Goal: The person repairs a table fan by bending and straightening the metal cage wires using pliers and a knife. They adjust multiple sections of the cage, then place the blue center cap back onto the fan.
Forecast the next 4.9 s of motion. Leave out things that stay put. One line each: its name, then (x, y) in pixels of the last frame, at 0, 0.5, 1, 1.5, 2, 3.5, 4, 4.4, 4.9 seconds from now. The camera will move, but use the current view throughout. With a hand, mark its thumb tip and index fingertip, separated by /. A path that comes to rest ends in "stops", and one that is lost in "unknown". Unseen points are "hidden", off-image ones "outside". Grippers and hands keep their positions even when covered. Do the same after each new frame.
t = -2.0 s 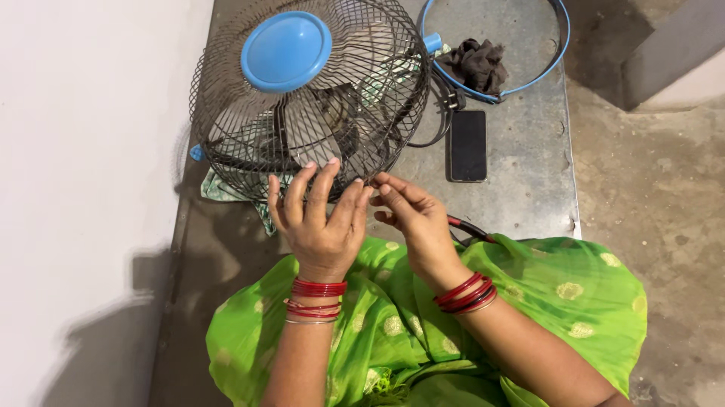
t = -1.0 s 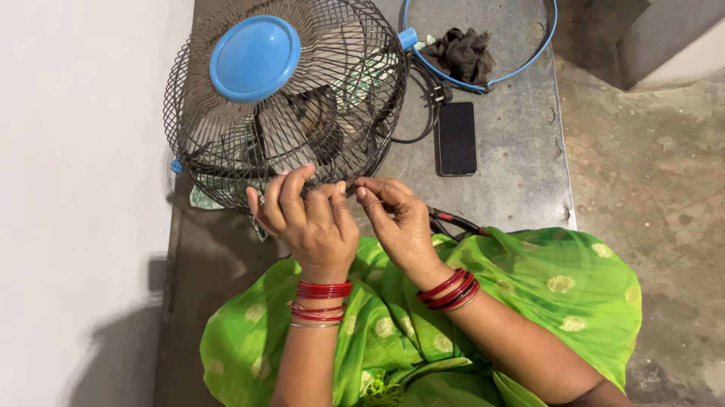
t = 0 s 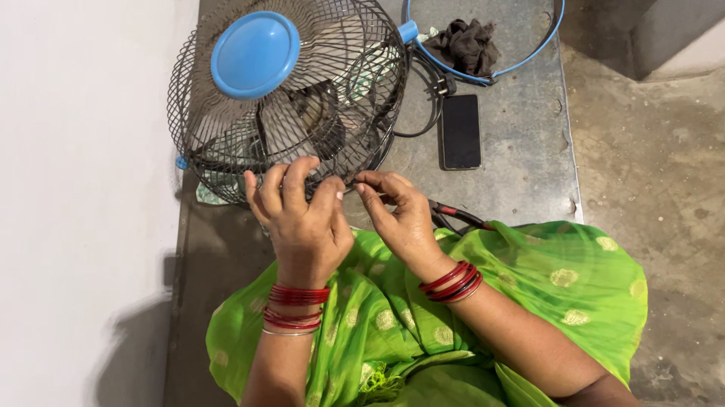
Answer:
pliers with red and black handles: (445, 213) (445, 213) (445, 213) (445, 213) (445, 213) (433, 204) (428, 203) (437, 196) (416, 228)
left hand: (336, 197)/(337, 191) (343, 190)/(339, 188) (341, 190)/(344, 183) (343, 182)/(337, 188) (335, 187)/(332, 179) (355, 200)/(364, 181) (357, 202)/(365, 180) (376, 213)/(382, 181) (404, 211)/(405, 207)
right hand: (360, 190)/(360, 178) (360, 192)/(361, 178) (359, 195)/(360, 178) (360, 195)/(359, 179) (361, 189)/(364, 183) (442, 218)/(448, 197) (428, 213)/(431, 199) (434, 206)/(437, 187) (425, 235)/(417, 214)

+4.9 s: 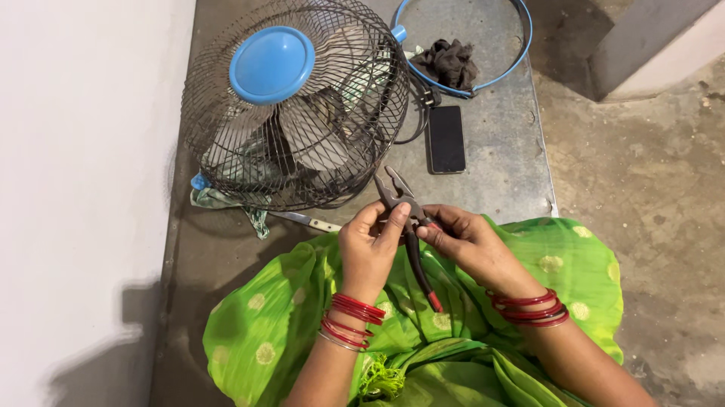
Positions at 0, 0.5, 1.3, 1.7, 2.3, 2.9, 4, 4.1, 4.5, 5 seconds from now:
pliers with red and black handles: (415, 226) (416, 223) (421, 216) (422, 219) (426, 221) (427, 224) (432, 221) stops
left hand: (404, 209)/(404, 207) (400, 202)/(404, 204) (381, 188)/(407, 179) (376, 181)/(406, 178) (376, 182)/(408, 178) (386, 185)/(406, 172) (373, 183)/(402, 165) (373, 182)/(401, 165) (376, 186)/(396, 180) (375, 187)/(402, 177)
right hand: (423, 233)/(414, 214) (405, 265)/(424, 210) (424, 250)/(427, 190) (425, 256)/(438, 231) (447, 248)/(438, 255) (451, 261)/(424, 248) (457, 243)/(436, 262) (455, 246)/(439, 263) (454, 249)/(460, 235) (458, 257)/(431, 255)

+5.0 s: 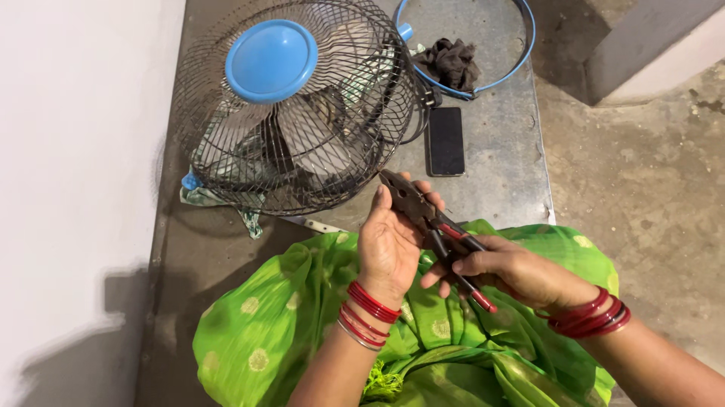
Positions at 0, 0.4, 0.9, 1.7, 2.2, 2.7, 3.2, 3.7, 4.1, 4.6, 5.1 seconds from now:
right hand: (463, 266)/(434, 263) (468, 264)/(430, 259) (468, 262)/(441, 273) (465, 255)/(443, 273) (461, 268)/(442, 271) (467, 268)/(423, 245) (464, 264)/(421, 264) (467, 273)/(420, 261) (464, 256)/(425, 261) (451, 260)/(439, 266) (450, 265)/(453, 253)

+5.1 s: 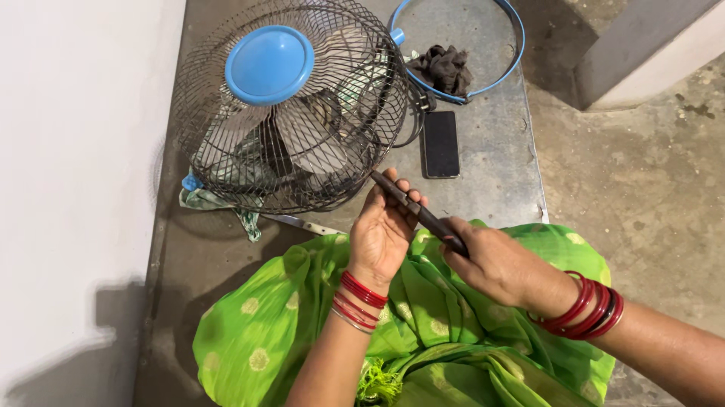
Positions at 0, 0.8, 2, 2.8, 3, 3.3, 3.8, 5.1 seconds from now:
pliers with red and black handles: (431, 222) (425, 224) (426, 223) (424, 218) (424, 217) (426, 217) (426, 219) (424, 237)
right hand: (446, 254)/(449, 243) (454, 253)/(417, 233) (442, 248)/(420, 255) (446, 238)/(411, 237) (456, 237)/(420, 240) (446, 238)/(415, 253) (450, 241)/(426, 258) (445, 273)/(413, 254)

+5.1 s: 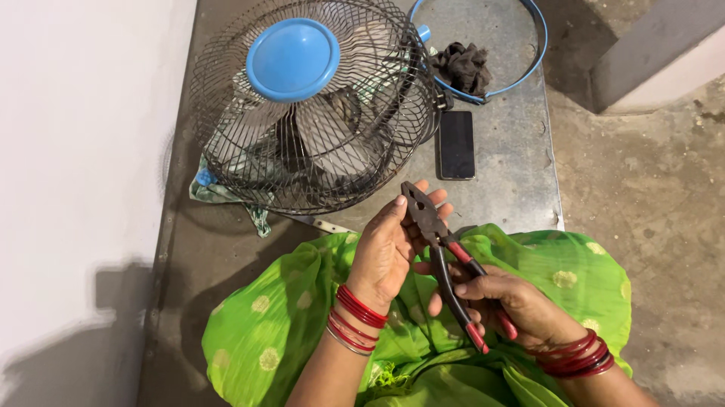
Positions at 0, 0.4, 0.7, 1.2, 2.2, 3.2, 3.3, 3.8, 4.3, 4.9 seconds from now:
pliers with red and black handles: (444, 249) (437, 244) (441, 239) (444, 237) (451, 240) (418, 184) (416, 178) (414, 171) (425, 193) (425, 193)
left hand: (399, 198)/(425, 184) (392, 196)/(418, 180) (392, 194)/(416, 178) (392, 194)/(414, 177) (393, 204)/(406, 183) (418, 208)/(414, 181) (414, 214)/(411, 187) (413, 206)/(413, 181) (384, 209)/(376, 182) (338, 227)/(332, 210)
right hand: (465, 288)/(430, 265) (462, 283)/(424, 267) (467, 275)/(431, 268) (472, 270)/(428, 266) (469, 279)/(432, 266) (419, 210)/(430, 180) (420, 207)/(427, 177) (421, 201)/(425, 172) (388, 209)/(383, 179) (338, 230)/(336, 214)

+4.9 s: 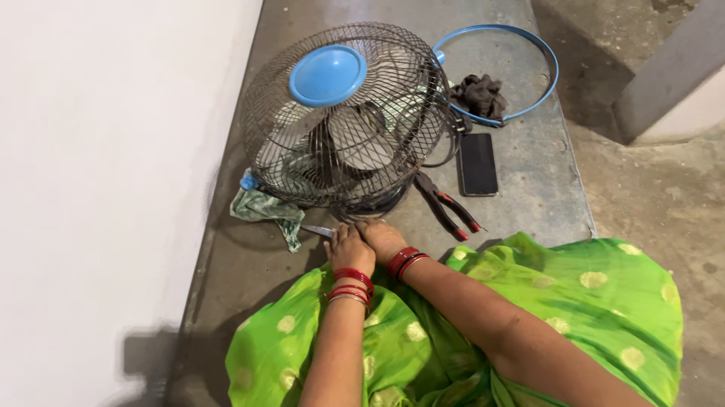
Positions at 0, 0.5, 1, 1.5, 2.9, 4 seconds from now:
knife with white handle: (328, 233) (359, 221) (444, 202) (432, 214) (423, 210) (431, 205)
left hand: (358, 239)/(352, 224) (381, 238)/(379, 223) (463, 243)/(465, 219) (452, 257)/(452, 227) (437, 240)/(439, 217) (413, 108)/(410, 77)
right hand: (358, 242)/(356, 227) (381, 239)/(382, 231) (450, 237)/(451, 223) (432, 257)/(431, 232) (428, 243)/(410, 226) (431, 203)/(425, 188)

